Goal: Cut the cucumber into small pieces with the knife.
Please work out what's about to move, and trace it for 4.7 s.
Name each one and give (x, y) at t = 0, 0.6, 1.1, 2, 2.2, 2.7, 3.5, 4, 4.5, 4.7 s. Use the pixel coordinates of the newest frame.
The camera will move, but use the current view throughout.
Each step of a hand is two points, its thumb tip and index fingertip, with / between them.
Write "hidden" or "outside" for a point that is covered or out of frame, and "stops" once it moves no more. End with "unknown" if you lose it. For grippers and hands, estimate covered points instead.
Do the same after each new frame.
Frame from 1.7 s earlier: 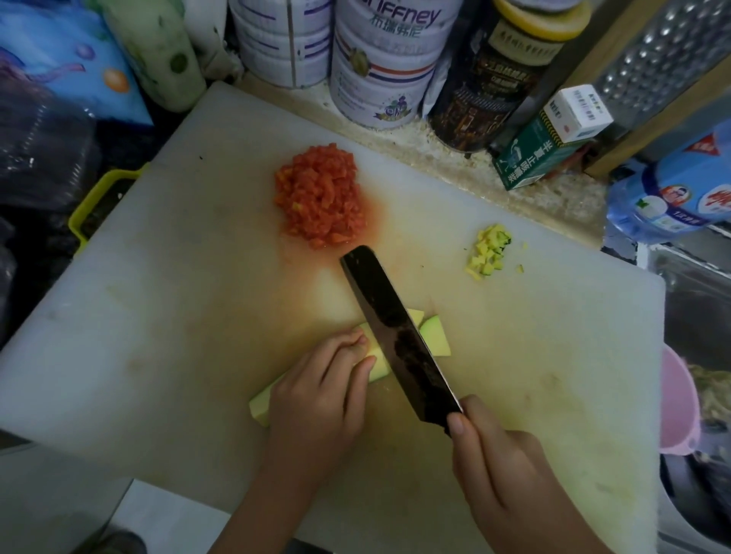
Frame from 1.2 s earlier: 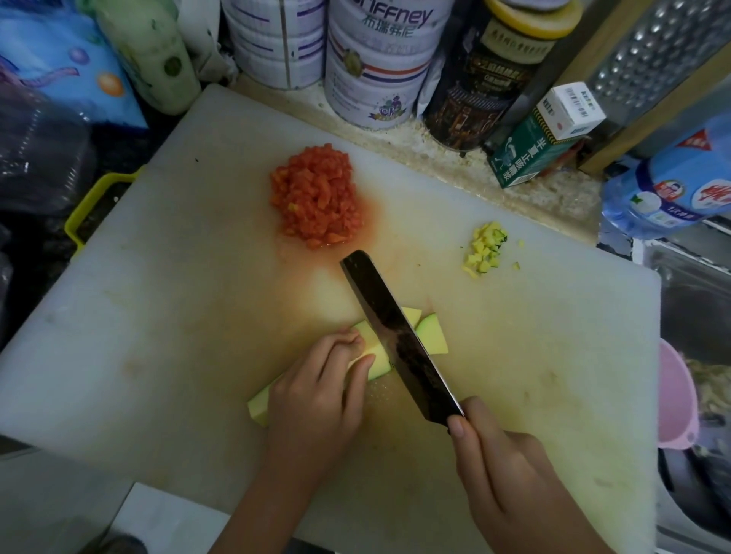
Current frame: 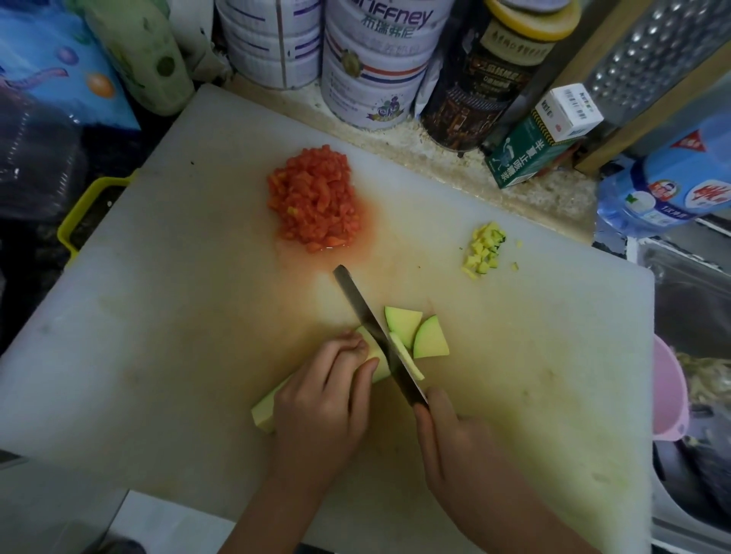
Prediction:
black-handled kitchen knife: (391, 352) (439, 343) (462, 373) (559, 366) (565, 357) (627, 374) (614, 366) (564, 359) (574, 365) (582, 363)
long cucumber wedge: (318, 379) (323, 388) (282, 365) stops
bunch of cucumber slices: (415, 334) (432, 340) (448, 356) (523, 334) (533, 330) (549, 336) (525, 314) (441, 328) (449, 343) (442, 349)
left hand: (367, 356)/(359, 356) (381, 386)/(360, 356) (417, 375)/(410, 318) (511, 332)/(501, 323) (492, 323)/(518, 332) (522, 339)/(552, 331) (558, 328)/(544, 287) (445, 343)/(437, 302) (464, 344)/(449, 298) (433, 347)/(447, 313)
right hand: (406, 403)/(418, 419) (467, 389)/(463, 400) (464, 416)/(489, 415) (564, 410)/(601, 401) (571, 400)/(615, 391) (669, 401)/(661, 387) (659, 411)/(661, 398) (594, 409)/(587, 412) (593, 415)/(604, 429) (612, 416)/(611, 424)

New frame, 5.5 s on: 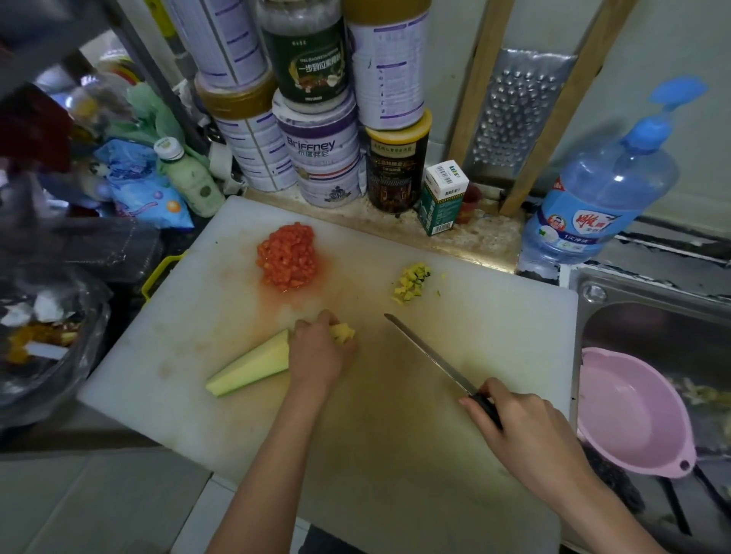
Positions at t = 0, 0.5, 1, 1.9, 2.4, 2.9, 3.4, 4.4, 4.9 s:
black-handled kitchen knife: (448, 369) (463, 372) (431, 373) (400, 388) (377, 376) (374, 383) (367, 386) (367, 361) (375, 366)
bunch of cucumber slices: (340, 332) (347, 331) (354, 363) (351, 375) (359, 372) stops
left hand: (353, 338)/(337, 323) (355, 338)/(338, 322) (367, 363)/(342, 352) (348, 385)/(357, 355) (359, 385)/(361, 354) (355, 386)/(366, 349) (354, 384)/(366, 349) (353, 382)/(347, 361) (357, 382)/(354, 366)
right hand: (459, 400)/(482, 409) (474, 404)/(497, 414) (449, 400)/(457, 418) (416, 418)/(418, 432) (393, 408)/(392, 432) (393, 422)/(391, 443) (378, 430)/(378, 449) (385, 389)/(390, 410) (395, 404)/(400, 418)

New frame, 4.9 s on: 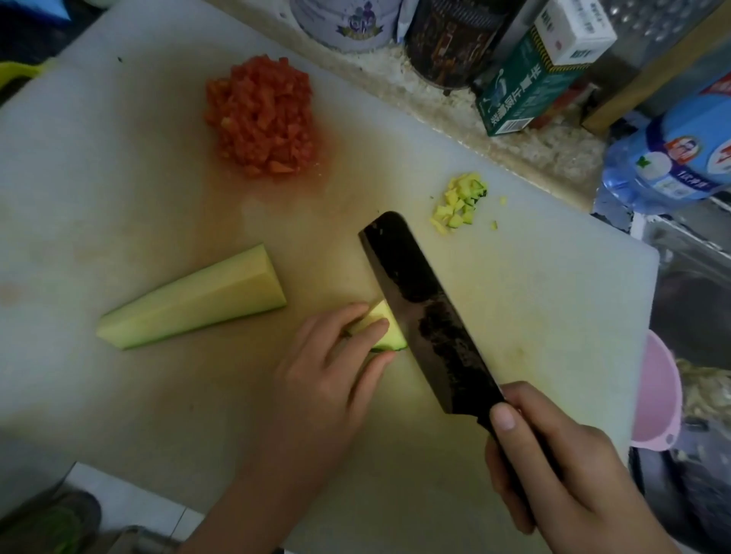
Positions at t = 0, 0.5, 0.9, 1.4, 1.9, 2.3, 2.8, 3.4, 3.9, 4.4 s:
black-handled kitchen knife: (440, 337) (431, 342) (420, 342) (406, 324) (423, 323) (412, 338) (434, 331) (426, 342) stops
left hand: (381, 348)/(373, 320) (375, 350)/(375, 329) (370, 348)/(366, 330) (372, 344)/(370, 329) (365, 346)/(363, 330) stops
right hand: (500, 419)/(480, 430) (505, 429)/(487, 434) (460, 398)/(463, 418) (429, 389)/(436, 390) (474, 417)/(472, 420) (460, 426)/(458, 419) (498, 414)/(480, 409) (486, 429)/(473, 423) (471, 418)/(466, 418) (489, 432)/(474, 421)

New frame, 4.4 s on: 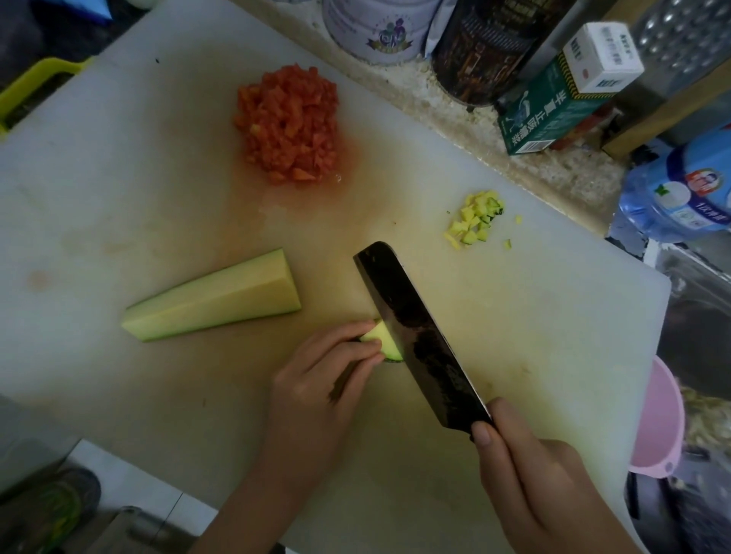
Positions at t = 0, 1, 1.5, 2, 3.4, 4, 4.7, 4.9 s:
black-handled kitchen knife: (431, 356) (400, 319) (426, 334) (420, 346) (423, 328) (410, 343) (400, 344) (391, 351)
bunch of cucumber slices: (383, 342) (381, 341) (384, 342) (377, 345) (376, 332) (386, 331) (391, 324) (393, 321)
left hand: (373, 352)/(373, 341) (371, 350)/(373, 342) (377, 355)/(371, 336) (367, 357)/(366, 339) (373, 356)/(366, 333) (360, 355)/(362, 343) (354, 351)/(360, 345) (353, 350)/(359, 344)
right hand: (491, 452)/(476, 437) (424, 380)/(425, 391) (480, 420)/(473, 422) (474, 428)/(468, 433) (469, 414)/(464, 417) (459, 420)/(464, 438) (442, 417)/(438, 428) (428, 422)/(437, 431)

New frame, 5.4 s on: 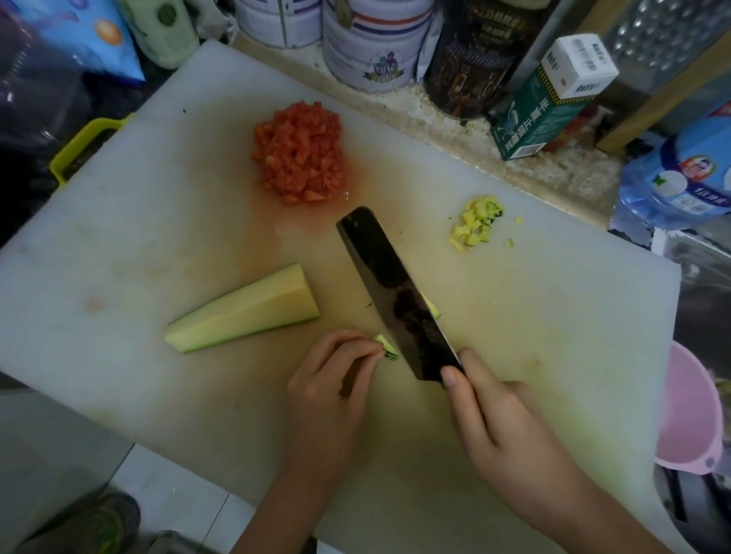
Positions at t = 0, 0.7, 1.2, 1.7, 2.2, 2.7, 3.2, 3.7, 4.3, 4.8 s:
black-handled kitchen knife: (405, 312) (451, 349) (474, 360) (529, 346) (517, 344) (515, 377) (523, 386) (545, 385) (543, 374) (525, 372)
bunch of cucumber slices: (394, 337) (419, 307) (419, 307) (408, 334) (401, 344) (387, 348) (406, 352) (425, 372) (415, 321) (412, 318)
left hand: (373, 351)/(378, 348) (367, 331)/(365, 329) (429, 309)/(421, 296) (393, 336)/(431, 314) (400, 337)/(425, 342) (406, 353)/(440, 370) (429, 325)/(442, 352) (419, 342)/(430, 348) (400, 338)/(415, 327) (391, 313)/(404, 288)
right hand: (446, 389)/(445, 393) (493, 403)/(496, 407) (512, 426)/(539, 398) (541, 404)/(559, 403) (524, 399)/(521, 416) (502, 438)/(516, 456) (519, 450)/(528, 460) (552, 448)/(553, 456) (555, 437)/(553, 446) (528, 436)/(531, 457)

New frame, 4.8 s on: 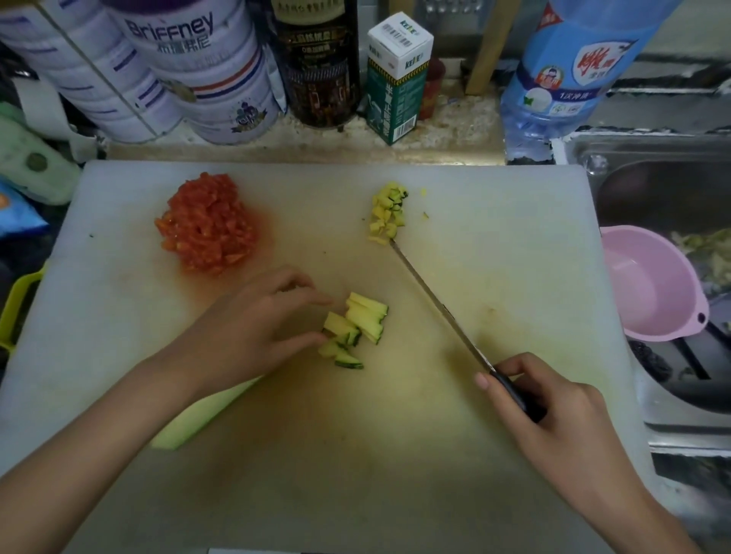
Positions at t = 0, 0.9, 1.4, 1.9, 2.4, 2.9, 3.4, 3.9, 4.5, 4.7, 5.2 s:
black-handled kitchen knife: (461, 332) (397, 333) (396, 345) (390, 331) (399, 339) (402, 359) (396, 327) (412, 334) (392, 328) (395, 324) (382, 341)
bunch of cucumber slices: (353, 328) (350, 338) (343, 335) (344, 334) (345, 337) (360, 347) (372, 348) stops
left hand: (328, 335)/(339, 304) (340, 353)/(353, 355) (335, 355)/(354, 305) (348, 359)/(353, 263) (348, 400)/(370, 266) (373, 381)/(383, 285) (380, 388)/(360, 312) (388, 369)/(346, 307) (379, 366)/(351, 319) stops
right hand: (480, 388)/(497, 402) (395, 394)/(411, 400) (391, 406)/(392, 428) (388, 394)/(387, 410) (401, 395)/(399, 420) (404, 421)/(398, 443) (411, 395)/(414, 407) (446, 396)/(449, 400) (422, 384)/(430, 389) (435, 380)/(437, 387) (416, 413)/(408, 419)

